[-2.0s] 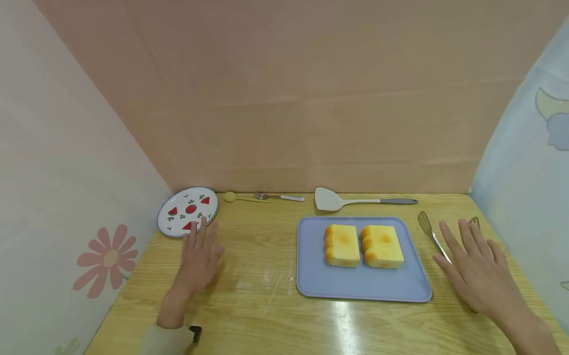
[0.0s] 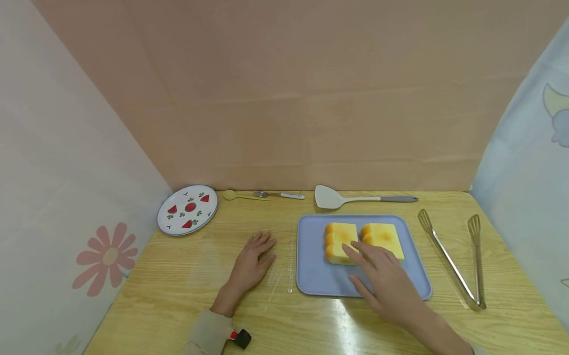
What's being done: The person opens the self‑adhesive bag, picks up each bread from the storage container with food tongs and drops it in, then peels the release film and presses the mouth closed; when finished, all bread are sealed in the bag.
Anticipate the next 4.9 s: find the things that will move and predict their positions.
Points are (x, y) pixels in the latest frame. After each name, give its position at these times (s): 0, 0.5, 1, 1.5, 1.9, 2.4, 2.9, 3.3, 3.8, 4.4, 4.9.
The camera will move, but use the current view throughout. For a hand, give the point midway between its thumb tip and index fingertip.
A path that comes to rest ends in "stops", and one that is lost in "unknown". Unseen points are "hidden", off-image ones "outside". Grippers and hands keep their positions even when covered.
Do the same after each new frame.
left hand: (279, 249) (276, 248) (273, 244) (271, 242) (269, 239) (267, 239) (259, 236) (254, 233) (261, 235) stops
right hand: (352, 264) (333, 274) (314, 276) (293, 274) (283, 268) stops

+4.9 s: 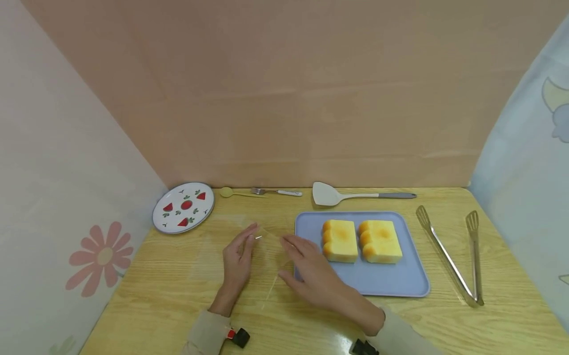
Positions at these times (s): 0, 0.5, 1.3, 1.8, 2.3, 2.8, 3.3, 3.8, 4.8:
right hand: (284, 257) (314, 245) (391, 230) (430, 238) (473, 245) (477, 255) (477, 258) (483, 268) (482, 267)

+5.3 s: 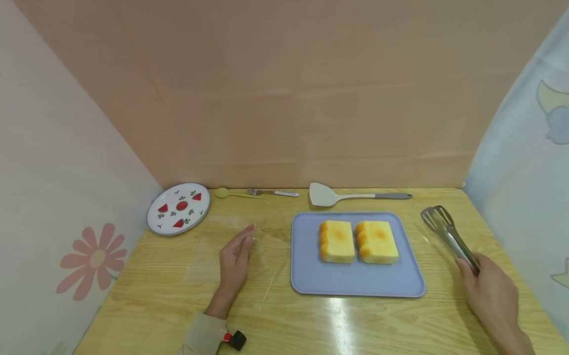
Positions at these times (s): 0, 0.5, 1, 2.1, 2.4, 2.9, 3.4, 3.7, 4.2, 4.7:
metal food tongs: (455, 242) (450, 235) (427, 239) (386, 236) (379, 238) (373, 239) (355, 240) (348, 239) (333, 237) (322, 241)
thick yellow bread slice: (337, 242) (337, 242) (337, 242) (337, 242) (337, 242) (336, 241) (318, 239) (312, 237) (296, 234) (285, 236)
right hand: (477, 259) (470, 251) (445, 251) (404, 240) (398, 241) (392, 243) (376, 246) (367, 245) (353, 243) (341, 247)

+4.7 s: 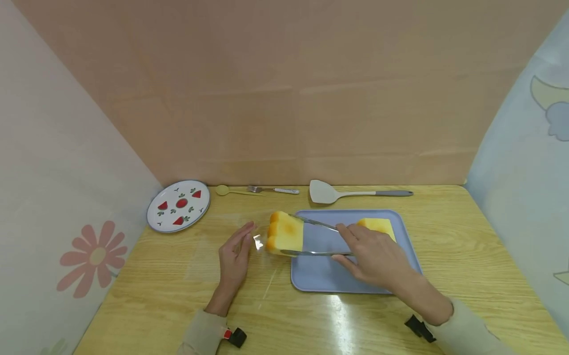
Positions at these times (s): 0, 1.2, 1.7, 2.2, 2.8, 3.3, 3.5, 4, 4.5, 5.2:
clear plastic self-adhesive bag: (237, 248) (239, 246) (237, 246) (237, 245) (237, 245) (237, 234) (237, 241) (240, 241) stops
metal food tongs: (322, 239) (305, 242) (303, 236) (291, 243) (299, 246) (296, 246) (296, 243) (291, 245) (283, 248) (280, 249)
thick yellow bread slice: (285, 234) (272, 241) (270, 236) (259, 241) (256, 241) (254, 240) (254, 238) (251, 240) (244, 243) (239, 241)
left hand: (255, 233) (261, 234) (255, 231) (256, 231) (256, 231) (259, 230) (256, 229) (260, 228) (265, 232) (267, 232)
right hand: (341, 245) (323, 249) (318, 242) (307, 248) (311, 252) (308, 250) (308, 248) (303, 251) (297, 254) (294, 258)

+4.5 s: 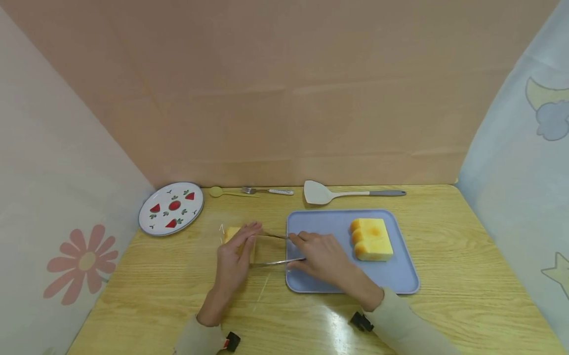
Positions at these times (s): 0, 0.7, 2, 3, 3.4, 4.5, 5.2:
thick yellow bread slice: (238, 245) (234, 243) (227, 249) (225, 248) (230, 250) (229, 246) (227, 245)
right hand: (292, 255) (288, 260) (284, 262) (283, 265) (287, 266) (284, 262) (283, 260)

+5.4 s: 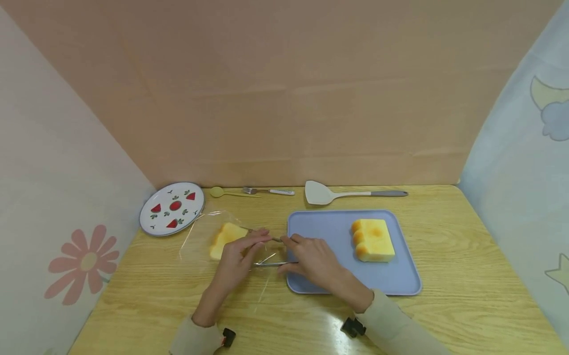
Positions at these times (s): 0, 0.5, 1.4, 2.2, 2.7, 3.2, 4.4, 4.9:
metal food tongs: (270, 251) (271, 252) (272, 253) (273, 251) (282, 251) (296, 244) (330, 239) (354, 236)
left hand: (268, 242) (265, 240) (259, 240) stops
right hand: (283, 260) (284, 260) (287, 263) (286, 259) (295, 260) (306, 250) (346, 249) (372, 243)

